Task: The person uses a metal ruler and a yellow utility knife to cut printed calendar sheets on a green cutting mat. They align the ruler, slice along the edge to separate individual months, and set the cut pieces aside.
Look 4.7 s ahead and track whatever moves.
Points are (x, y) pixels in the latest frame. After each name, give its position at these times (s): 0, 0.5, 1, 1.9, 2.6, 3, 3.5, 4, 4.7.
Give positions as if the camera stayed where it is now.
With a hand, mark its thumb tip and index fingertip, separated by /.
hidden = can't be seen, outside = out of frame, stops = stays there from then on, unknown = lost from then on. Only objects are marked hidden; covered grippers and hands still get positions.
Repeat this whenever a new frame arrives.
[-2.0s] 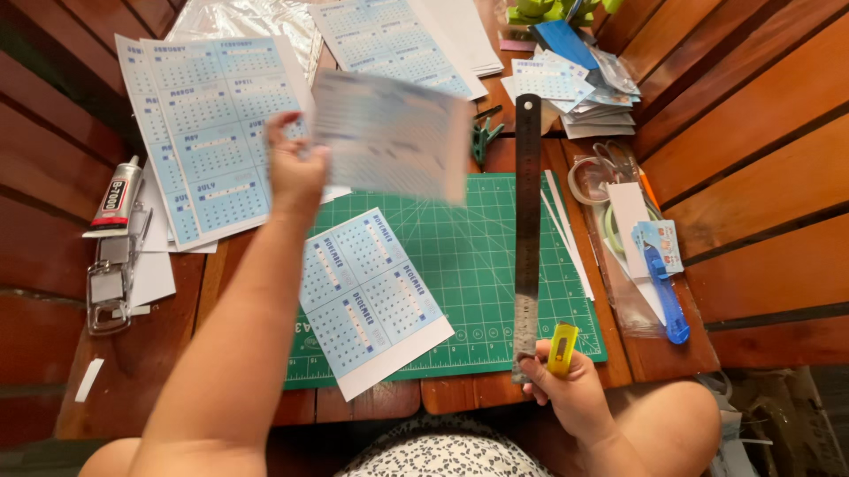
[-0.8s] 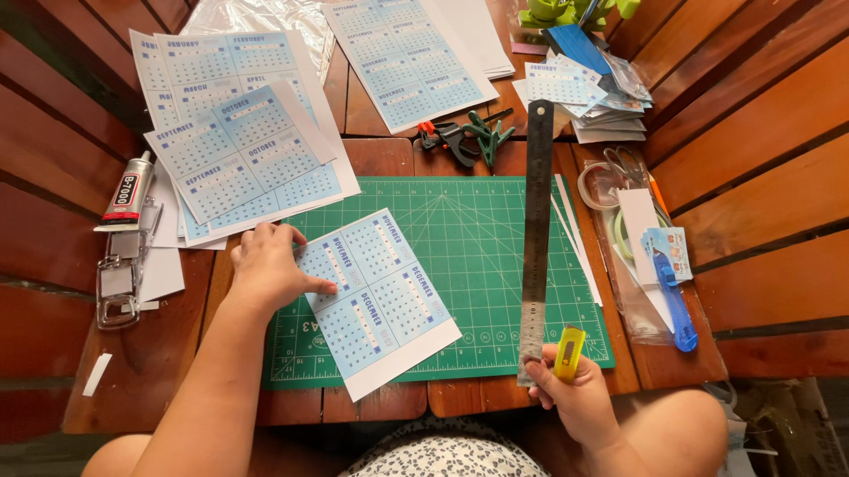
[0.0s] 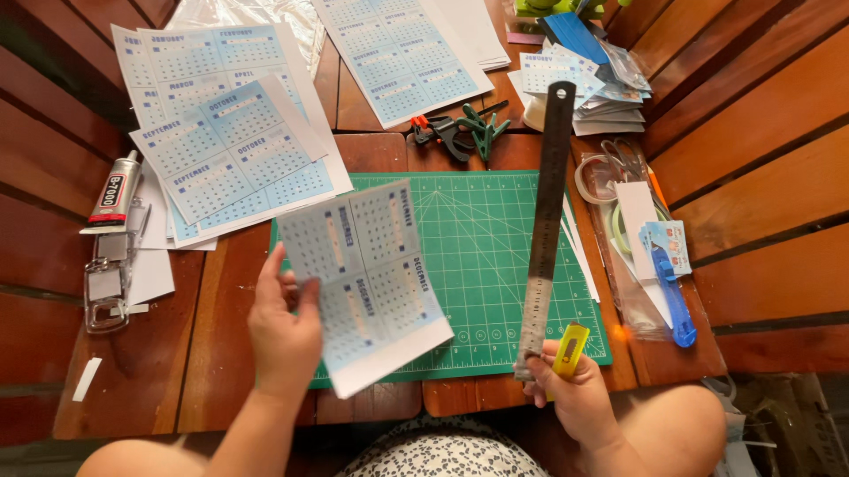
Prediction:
November–December calendar sheet: (365, 282) (378, 277) (385, 284) (381, 278) stops
metal ruler: (545, 232) (535, 232) (503, 250) (460, 277) stops
yellow utility knife: (570, 352) (570, 350) (556, 346) (535, 347) (531, 349) stops
left hand: (315, 286)/(284, 249) (369, 226)/(386, 198) (386, 235)/(394, 202) (458, 278)/(429, 215) stops
right hand: (531, 365)/(525, 349) (530, 362)/(523, 346) (521, 362)/(526, 333) (511, 367)/(506, 352) stops

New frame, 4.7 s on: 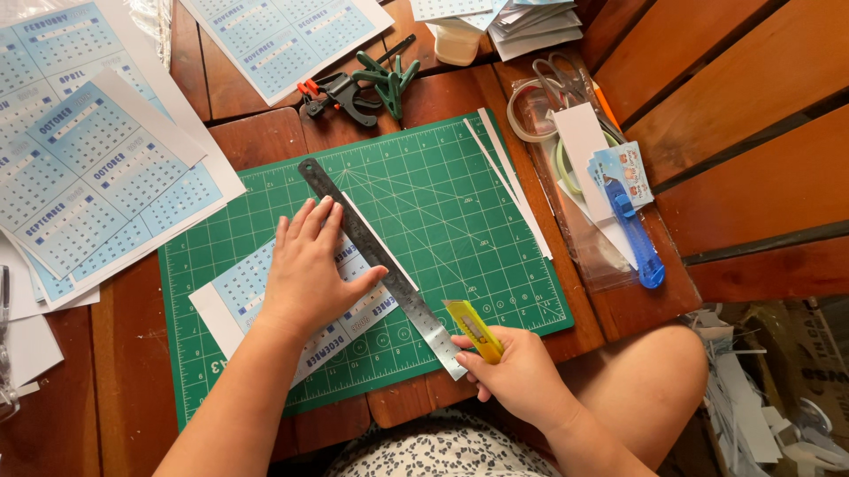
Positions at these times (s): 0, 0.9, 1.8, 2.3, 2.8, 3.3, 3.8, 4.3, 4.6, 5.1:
yellow utility knife: (475, 333) (382, 212) (354, 205) (356, 213) (379, 246) (405, 284) (427, 313) (456, 279) (405, 237) (505, 202)
thin white paper strip: hidden hidden hidden hidden hidden hidden (321, 263) (321, 263) (352, 233) (418, 219)
left hand: (385, 271)/(338, 204) (400, 287)/(337, 207) (361, 243)/(337, 207) (361, 239)/(342, 209) (395, 279)/(340, 208) (405, 288)/(340, 208) (406, 287)/(350, 227) (406, 288)/(338, 207) (401, 288)/(335, 207) (396, 289)/(335, 207)
right hand: (460, 357)/(451, 342) (387, 238)/(380, 201) (364, 226)/(353, 198) (369, 234)/(358, 208) (400, 267)/(384, 239) (426, 308)/(408, 278) (447, 342)/(435, 306) (460, 302)/(450, 265) (413, 257)/(395, 226) (507, 229)/(512, 185)

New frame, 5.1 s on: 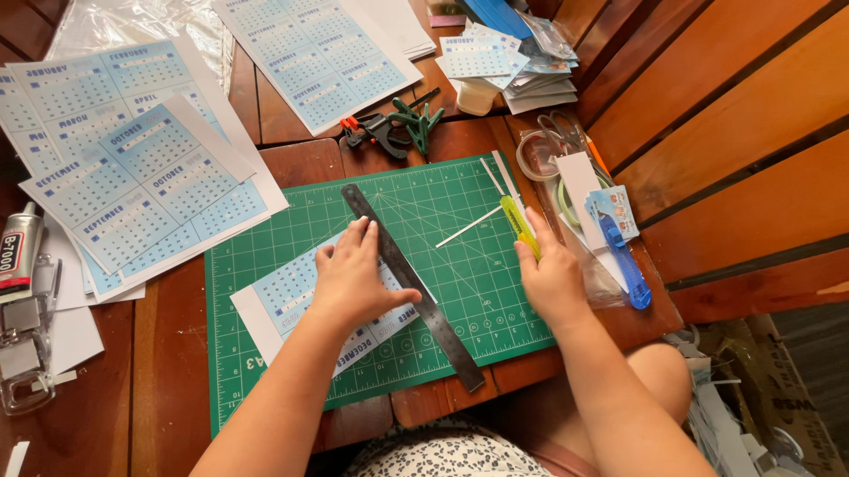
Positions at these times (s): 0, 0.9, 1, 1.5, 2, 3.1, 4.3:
November–December calendar sheet: (330, 294) (336, 301) (335, 299) (287, 260) (311, 268) (337, 277) (338, 276)
metal ruler: (413, 286) (433, 267) (456, 260) (469, 260) (472, 305) (419, 307) (405, 284)
yellow utility knife: (520, 228) (470, 288) (488, 282) (498, 277) (492, 340) (457, 339) (457, 329)
left hand: (425, 298)/(372, 224) (361, 241)/(348, 235) (350, 239)/(341, 215) (262, 342)/(235, 308) (258, 353)/(242, 331) (296, 362)/(269, 343) (396, 277)/(364, 223)
right hand: (521, 250)/(525, 214) (451, 327)/(459, 312) (472, 316)/(480, 312) (482, 308)/(490, 297) (491, 365)/(488, 310) (453, 370)/(445, 338) (453, 352)/(450, 323)

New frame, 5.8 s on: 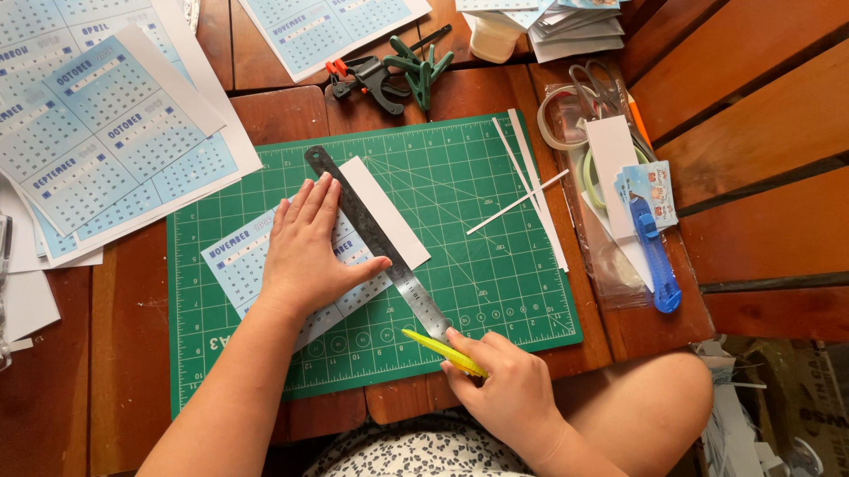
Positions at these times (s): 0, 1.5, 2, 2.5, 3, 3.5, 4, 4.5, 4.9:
yellow utility knife: (444, 352) (445, 352) (446, 351) (446, 353) (445, 354) (445, 352) (445, 352) (449, 351) (444, 250)
right hand: (450, 366)/(448, 331) (450, 365)/(448, 332) (451, 365)/(448, 331) (451, 366)/(446, 333) (447, 368)/(447, 333) (450, 366)/(447, 332) (449, 366)/(446, 332) (447, 370)/(449, 331) (444, 285)/(438, 232)

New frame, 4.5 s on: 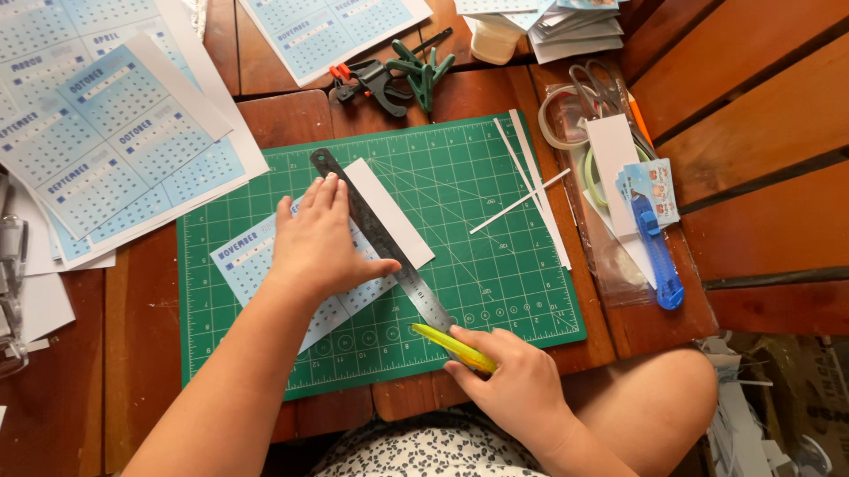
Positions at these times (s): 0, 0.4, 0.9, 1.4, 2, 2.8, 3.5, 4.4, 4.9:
yellow utility knife: (454, 348) (448, 249) (368, 179) (360, 182) (354, 182) (364, 196) (373, 210) (410, 263) (428, 292)
left hand: (401, 268)/(340, 180) (409, 273)/(343, 184) (407, 270)/(340, 182) (399, 267)/(344, 184) (400, 267)/(346, 183) (380, 249)/(343, 186) (389, 250)/(347, 185) (411, 268)/(343, 184) (408, 271)/(344, 182)
right hand: (452, 367)/(453, 329) (449, 283)/(441, 231) (373, 197)/(365, 169) (369, 198)/(362, 172) (362, 198)/(357, 175) (381, 212)/(371, 191) (387, 227)/(379, 204) (427, 289)/(417, 262) (444, 317)/(435, 284)

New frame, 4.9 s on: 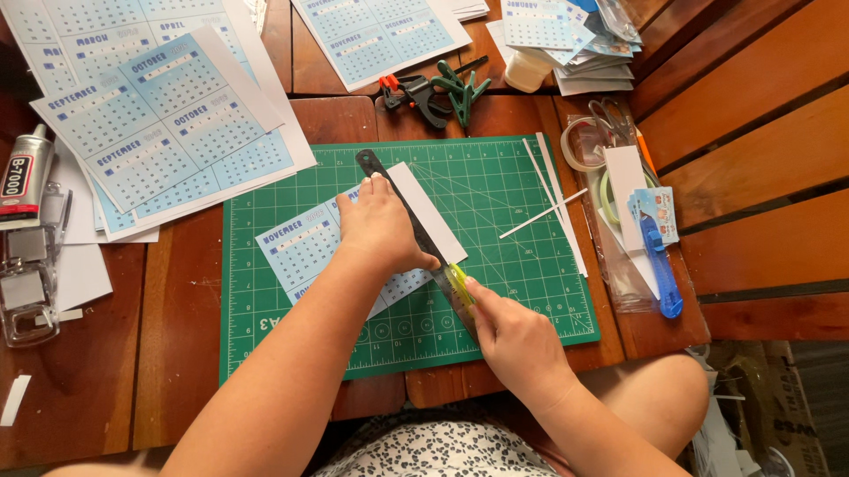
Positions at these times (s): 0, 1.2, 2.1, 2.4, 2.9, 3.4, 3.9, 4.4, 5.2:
metal ruler: (431, 260) (433, 258) (433, 258) (434, 259) (430, 253) (442, 256) (488, 201) (531, 192) (588, 195)
yellow utility knife: (462, 289) (485, 249) (499, 245) (539, 236) (489, 312) (492, 310) (541, 265) (573, 287) (614, 288)
wide white paper strip: (428, 213) (428, 213) (481, 227) (479, 213) (479, 213) (479, 213) (479, 213) (478, 213) (537, 170)
left hand: (442, 268)/(387, 182) (446, 267)/(386, 183) (443, 265)/(384, 182) (444, 265)/(385, 183) (366, 252)/(331, 197) (333, 263)/(294, 218) (310, 237)/(293, 212) (443, 234)/(434, 191) (514, 218)/(498, 198)
right hand: (476, 313)/(468, 282) (487, 267)/(477, 236) (501, 262)/(493, 231) (541, 254)/(545, 227) (482, 347)/(501, 316) (489, 330)/(499, 336) (547, 289)/(549, 271) (554, 305)/(558, 299) (592, 307)/(598, 301)

